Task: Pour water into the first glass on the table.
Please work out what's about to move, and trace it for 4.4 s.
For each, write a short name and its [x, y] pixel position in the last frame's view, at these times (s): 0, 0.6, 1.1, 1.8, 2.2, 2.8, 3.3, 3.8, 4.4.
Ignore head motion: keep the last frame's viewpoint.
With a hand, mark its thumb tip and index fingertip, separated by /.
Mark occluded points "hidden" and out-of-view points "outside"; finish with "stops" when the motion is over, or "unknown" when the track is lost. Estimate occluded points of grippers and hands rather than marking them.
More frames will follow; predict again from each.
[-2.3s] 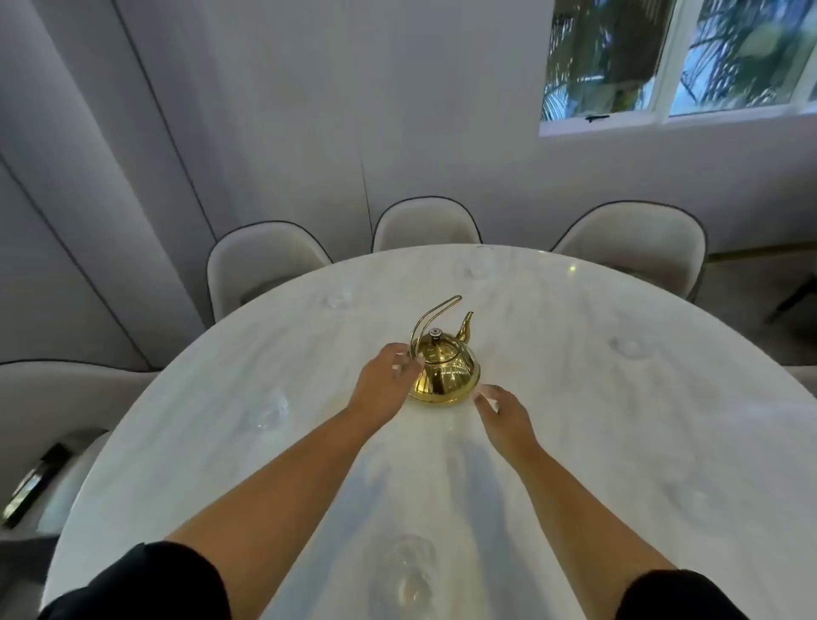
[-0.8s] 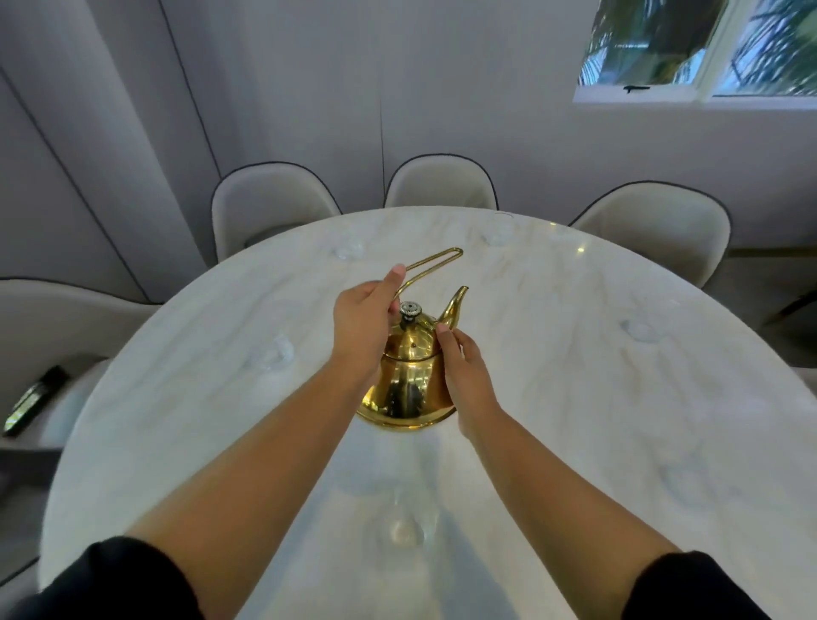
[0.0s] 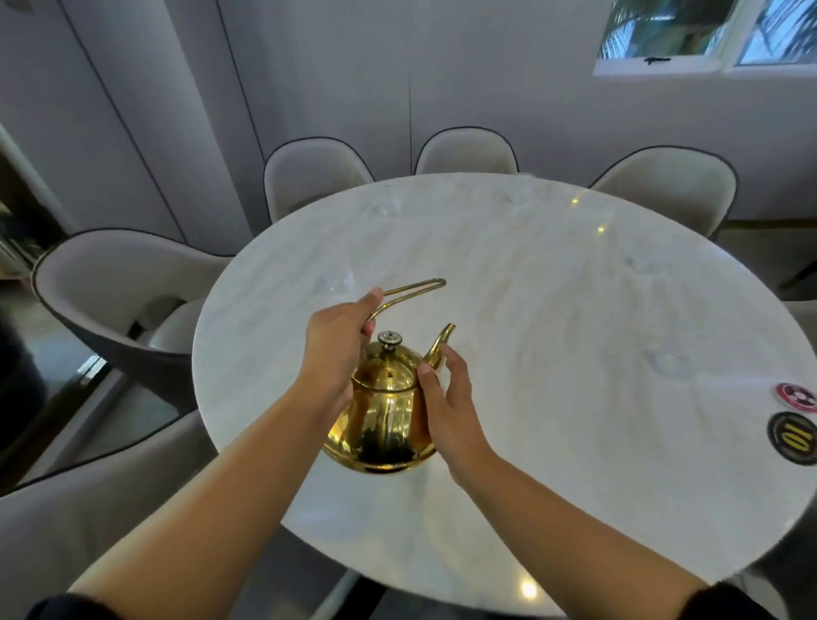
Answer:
golden kettle: [384, 407] [386, 419] [395, 414] [397, 411] [396, 412] [396, 416] [402, 417] [422, 431] [427, 469]
left hand: [382, 285]/[373, 325] [399, 315]/[390, 341] [412, 311]/[410, 338] [417, 308]/[415, 333] [420, 308]/[419, 332] [423, 309]/[421, 335] [426, 310]/[425, 335] [417, 331]/[421, 360] [410, 369]/[411, 417]
right hand: [421, 358]/[434, 343] [414, 385]/[411, 366] [426, 380]/[417, 365] [427, 377]/[417, 362] [428, 377]/[415, 363] [428, 378]/[415, 366] [432, 380]/[419, 367] [436, 395]/[425, 377] [441, 428]/[432, 396]

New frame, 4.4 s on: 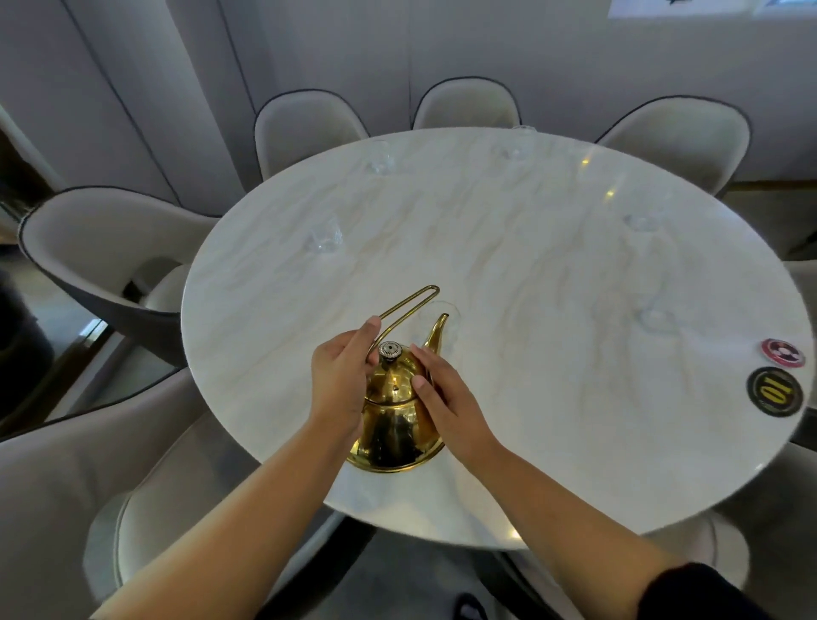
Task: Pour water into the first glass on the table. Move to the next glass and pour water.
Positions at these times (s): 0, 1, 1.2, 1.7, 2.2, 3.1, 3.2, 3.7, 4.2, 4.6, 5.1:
golden kettle: [391, 410] [683, 610] outside outside outside [809, 339] [807, 340] [808, 337] [808, 337] [816, 336] outside
left hand: [378, 315]/[375, 360] [727, 456]/[729, 530] outside outside outside [789, 240]/outside [785, 239]/outside [780, 232]/outside [777, 231]/[803, 255] [785, 231]/[809, 253] [787, 228]/outside
right hand: [412, 375]/[406, 346] [718, 553]/[703, 490] outside outside outside/[800, 336] [775, 309]/[732, 294] [775, 308]/[729, 295] [779, 303]/[732, 293] [786, 301]/[738, 292] [794, 299]/[748, 288] [797, 295]/[749, 287]

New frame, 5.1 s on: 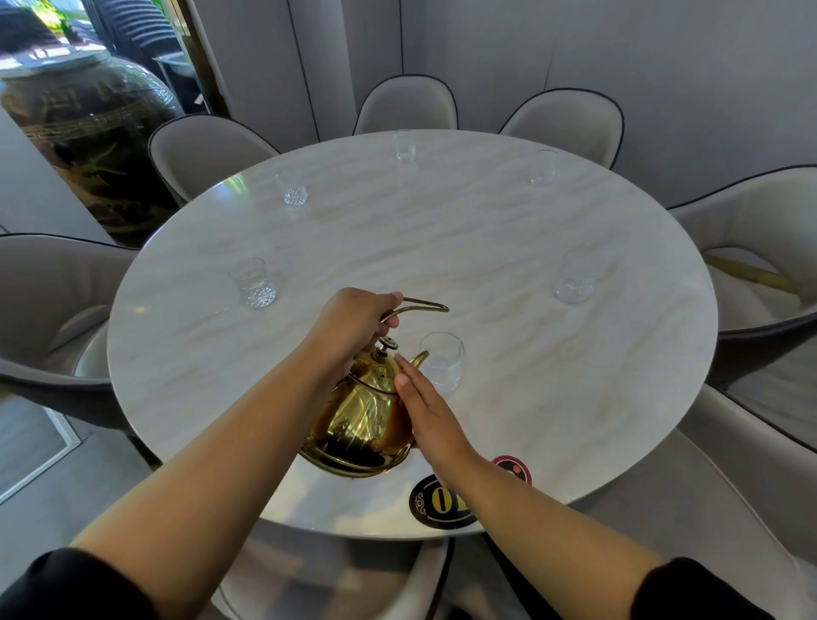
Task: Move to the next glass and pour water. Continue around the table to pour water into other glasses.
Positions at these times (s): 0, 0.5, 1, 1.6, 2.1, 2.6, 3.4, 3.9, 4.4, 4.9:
golden kettle: [361, 410] [363, 410] [365, 413] [378, 427] [373, 466] [372, 584] outside outside outside outside
left hand: [402, 292]/[394, 325] [403, 292]/[397, 325] [403, 295]/[397, 328] [391, 315]/[387, 347] [355, 359]/[357, 409] [387, 446]/[361, 523] outside outside outside outside
right hand: [397, 371]/[392, 347] [399, 372]/[393, 348] [400, 374]/[395, 350] [403, 387]/[397, 361] [395, 420]/[391, 380] [417, 524]/[430, 465] outside outside outside outside

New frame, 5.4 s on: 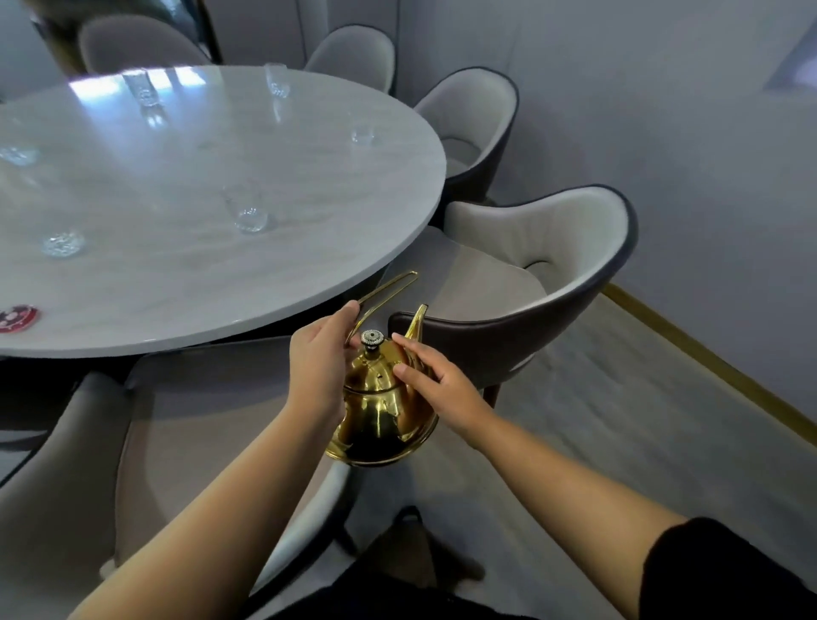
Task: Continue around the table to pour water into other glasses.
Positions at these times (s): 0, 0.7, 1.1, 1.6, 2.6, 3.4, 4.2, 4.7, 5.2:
golden kettle: [377, 403] [348, 284] [312, 245] [279, 209] [238, 195] [234, 191] stops
left hand: [355, 302]/[355, 341] [305, 215]/[319, 241] [259, 181]/[285, 191] [222, 144]/[243, 158] [192, 118]/[212, 134] [192, 115]/[209, 129] [193, 112]/[208, 126] stops
right hand: [394, 367]/[391, 335] [345, 261]/[328, 251] [303, 236]/[284, 225] [265, 194]/[242, 195] [234, 182]/[216, 182] [230, 176]/[215, 172] [228, 173]/[212, 174] stops

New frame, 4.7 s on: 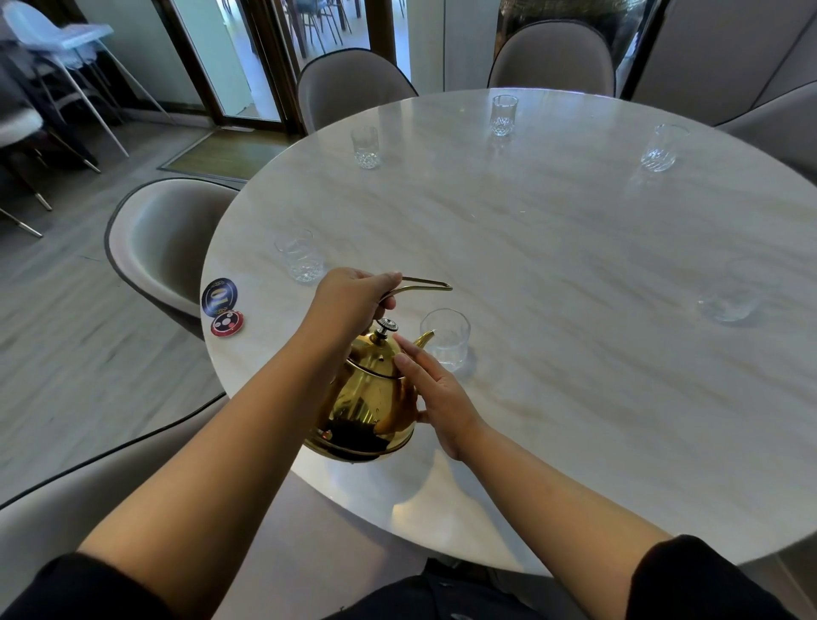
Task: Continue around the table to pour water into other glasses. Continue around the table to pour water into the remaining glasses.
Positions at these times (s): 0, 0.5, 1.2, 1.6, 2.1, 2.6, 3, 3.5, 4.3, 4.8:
golden kettle: [366, 392] [367, 391] [366, 396] [365, 402] [363, 433] [377, 529] outside outside outside outside
left hand: [399, 268]/[396, 303] [403, 267]/[401, 298] [401, 274]/[398, 307] [390, 278]/[388, 312] [345, 328]/[345, 380] [369, 416]/[351, 485] [544, 577]/outside unknown
right hand: [395, 354]/[388, 333] [397, 354]/[390, 334] [396, 357]/[388, 338] [394, 365]/[388, 344] [381, 392]/[380, 356] [410, 479]/[416, 431] outside/[557, 555] outside outside outside

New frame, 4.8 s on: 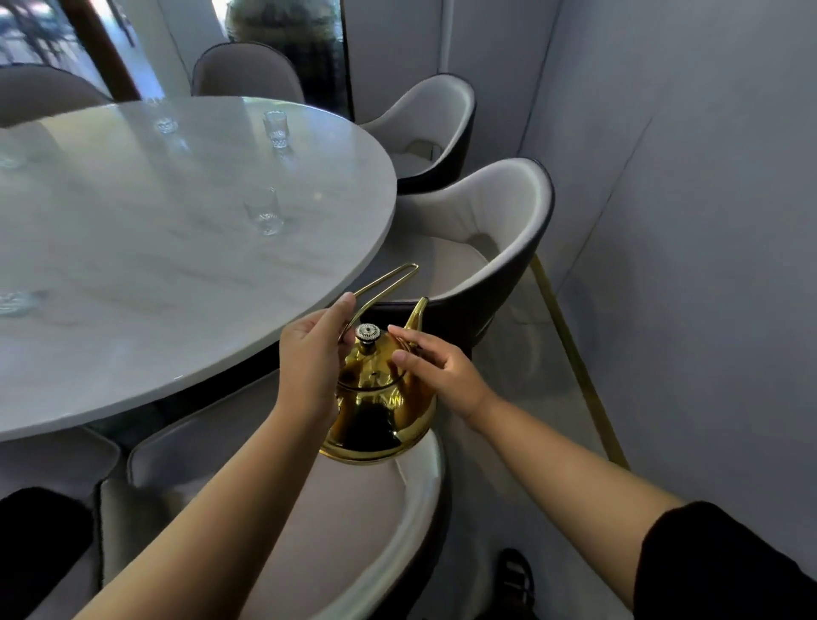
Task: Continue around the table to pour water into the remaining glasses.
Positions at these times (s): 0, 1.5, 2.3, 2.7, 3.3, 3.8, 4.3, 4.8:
golden kettle: [371, 398] [364, 236] [294, 193] [272, 190] stops
left hand: [350, 294]/[353, 340] [312, 181]/[345, 190] [238, 133]/[267, 141] [219, 124]/[244, 137] [220, 121]/[244, 135] stops
right hand: [393, 356]/[387, 329] [348, 220]/[322, 223] [280, 182]/[258, 187] [262, 174]/[242, 186] [263, 172]/[243, 182] [258, 181]/[245, 183] [258, 178]/[245, 186] [262, 172]/[243, 186]

